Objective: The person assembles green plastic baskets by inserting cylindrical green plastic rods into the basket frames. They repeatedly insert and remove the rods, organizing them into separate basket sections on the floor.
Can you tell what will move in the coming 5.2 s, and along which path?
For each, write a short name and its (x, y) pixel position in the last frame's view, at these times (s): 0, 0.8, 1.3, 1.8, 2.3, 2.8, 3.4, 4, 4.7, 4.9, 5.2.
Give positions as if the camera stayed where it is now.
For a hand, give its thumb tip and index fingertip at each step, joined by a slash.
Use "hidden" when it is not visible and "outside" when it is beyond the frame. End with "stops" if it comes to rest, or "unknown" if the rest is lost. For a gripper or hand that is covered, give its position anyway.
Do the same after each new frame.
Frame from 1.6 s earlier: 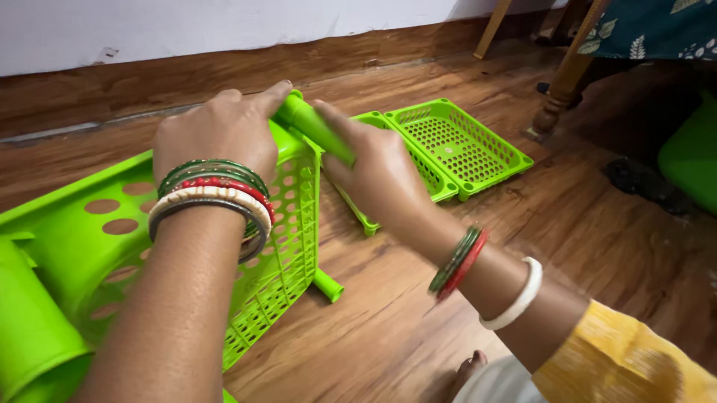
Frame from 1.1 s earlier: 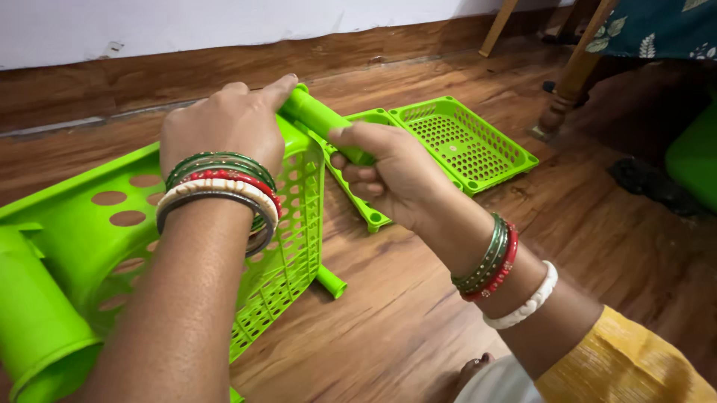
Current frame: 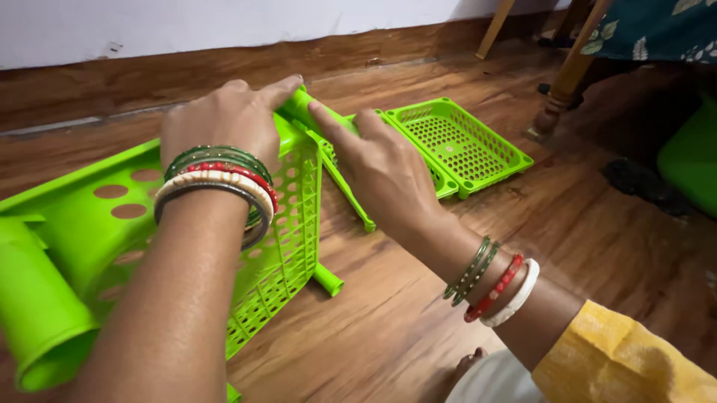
short green plastic tube: (334, 123) (330, 130) (320, 122) (324, 124) (332, 133) (331, 126) (327, 123) (318, 124) (328, 123) (323, 122) (334, 122)
left hand: (254, 133)/(295, 78) (243, 140)/(286, 82) (240, 130)/(285, 80) (248, 144)/(284, 84) (248, 105)/(296, 91) (248, 141)/(293, 91) (238, 107)/(291, 86) (240, 137)/(289, 88) (245, 113)/(293, 85) (243, 116)/(292, 82) (240, 118)/(290, 86)
right hand: (344, 153)/(317, 105) (320, 154)/(329, 98) (343, 150)/(322, 100) (329, 132)/(317, 125) (329, 126)/(329, 119) (317, 144)/(325, 113) (325, 145)/(304, 101) (331, 146)/(310, 97) (335, 128)/(327, 135) (330, 149)/(327, 96) (324, 136)/(331, 139)

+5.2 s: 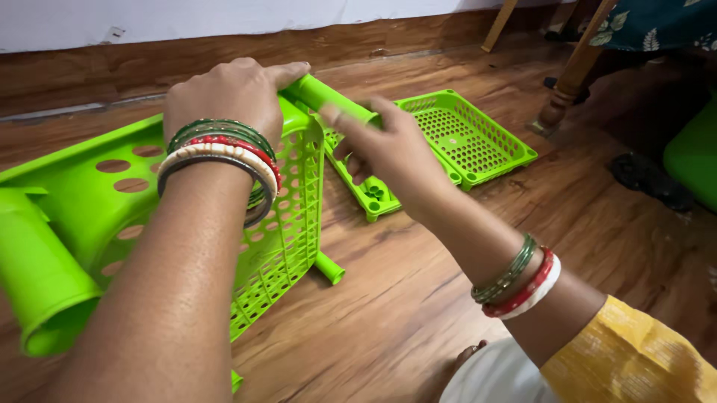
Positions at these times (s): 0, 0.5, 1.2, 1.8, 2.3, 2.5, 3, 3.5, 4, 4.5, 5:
green perforated plastic basket: (241, 233) (241, 234) (233, 234) (230, 232) (232, 236) (227, 237) (235, 235) (240, 232) (243, 234) (244, 234) (238, 234)
left hand: (248, 101)/(299, 70) (253, 106)/(302, 70) (271, 91)/(317, 69) (303, 108)/(308, 73) stops
right hand: (333, 120)/(339, 125) (340, 126)/(342, 115) (346, 104)/(337, 115) (324, 126)/(337, 70) (338, 131)/(341, 86) (346, 135)/(332, 78) (349, 133)/(349, 119) (323, 141)/(348, 94) (353, 133)/(335, 75) (355, 111)/(341, 118) (355, 138)/(339, 84)

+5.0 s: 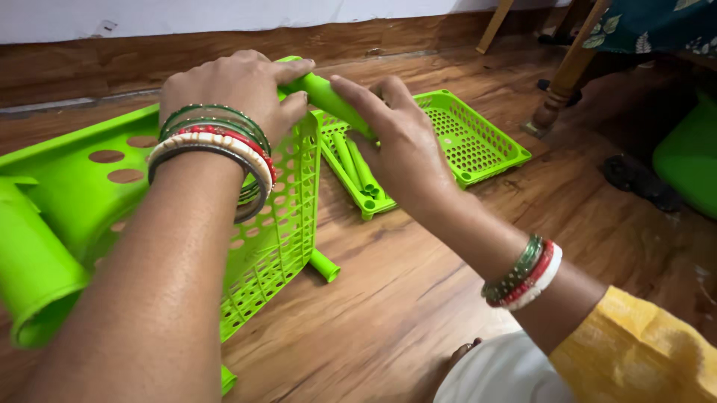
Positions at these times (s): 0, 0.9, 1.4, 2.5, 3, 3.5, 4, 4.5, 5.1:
green perforated plastic basket: (232, 229) (232, 227) (231, 226) (333, 197) stops
short green plastic tube: (341, 107) (354, 110) (366, 104) (407, 102) (411, 132) (403, 178) (392, 195) (396, 196) (391, 189)
left hand: (302, 105)/(303, 67) (301, 96)/(304, 60) (305, 88)/(303, 55) (399, 125)/(350, 89) (363, 133)/(324, 131) (340, 154)/(328, 151) (346, 164)/(338, 165) (350, 179)/(343, 180) (338, 167)/(337, 166)
right hand: (352, 132)/(336, 77) (348, 143)/(348, 86) (388, 121)/(370, 112) (422, 116)/(402, 113) (414, 143)/(399, 146) (403, 183)/(393, 183) (385, 204)/(386, 192) (388, 208)/(399, 209) (392, 218)/(397, 223)

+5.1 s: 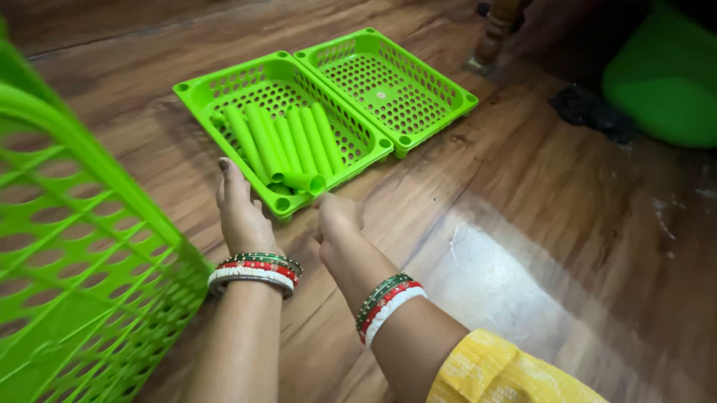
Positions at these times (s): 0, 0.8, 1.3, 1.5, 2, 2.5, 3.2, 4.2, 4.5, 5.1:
green perforated plastic basket: (73, 257) (73, 257) (73, 257) (73, 257) outside outside outside outside outside outside
left hand: (220, 158)/(234, 149) (77, 207)/(28, 144) unknown
right hand: (320, 201)/(328, 205) (137, 210)/(124, 197) outside unknown

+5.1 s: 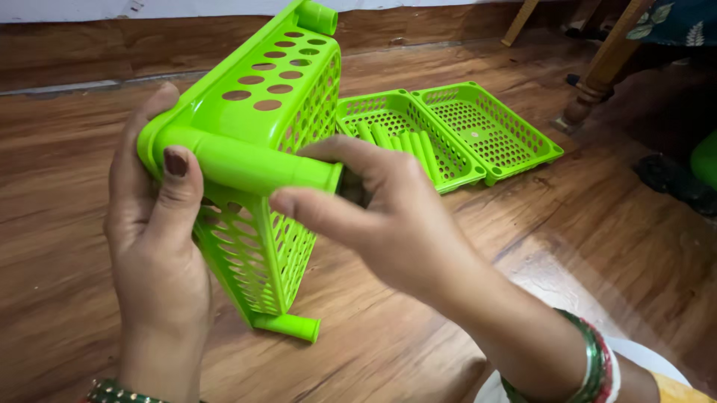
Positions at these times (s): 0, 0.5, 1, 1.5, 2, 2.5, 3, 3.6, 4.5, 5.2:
right hand: (288, 206)/(290, 178) (307, 161)/(294, 181) (288, 209)/(300, 141) (290, 194)/(289, 185) (305, 163)/(286, 188) (287, 209)/(287, 133) (294, 175)/(287, 195) (282, 221)/(307, 139) (316, 158)/(297, 159) (311, 181)/(310, 151)

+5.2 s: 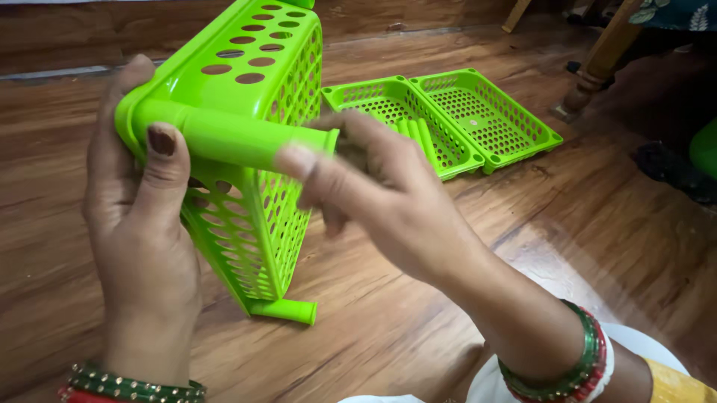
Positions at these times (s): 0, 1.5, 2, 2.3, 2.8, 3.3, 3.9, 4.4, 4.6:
right hand: (305, 165)/(304, 135) (310, 148)/(297, 167) (289, 196)/(293, 119) (299, 155)/(287, 145) (298, 169)/(294, 129) (290, 187)/(294, 116) (293, 180)/(291, 113) (295, 178)/(297, 137) (285, 181)/(286, 109)

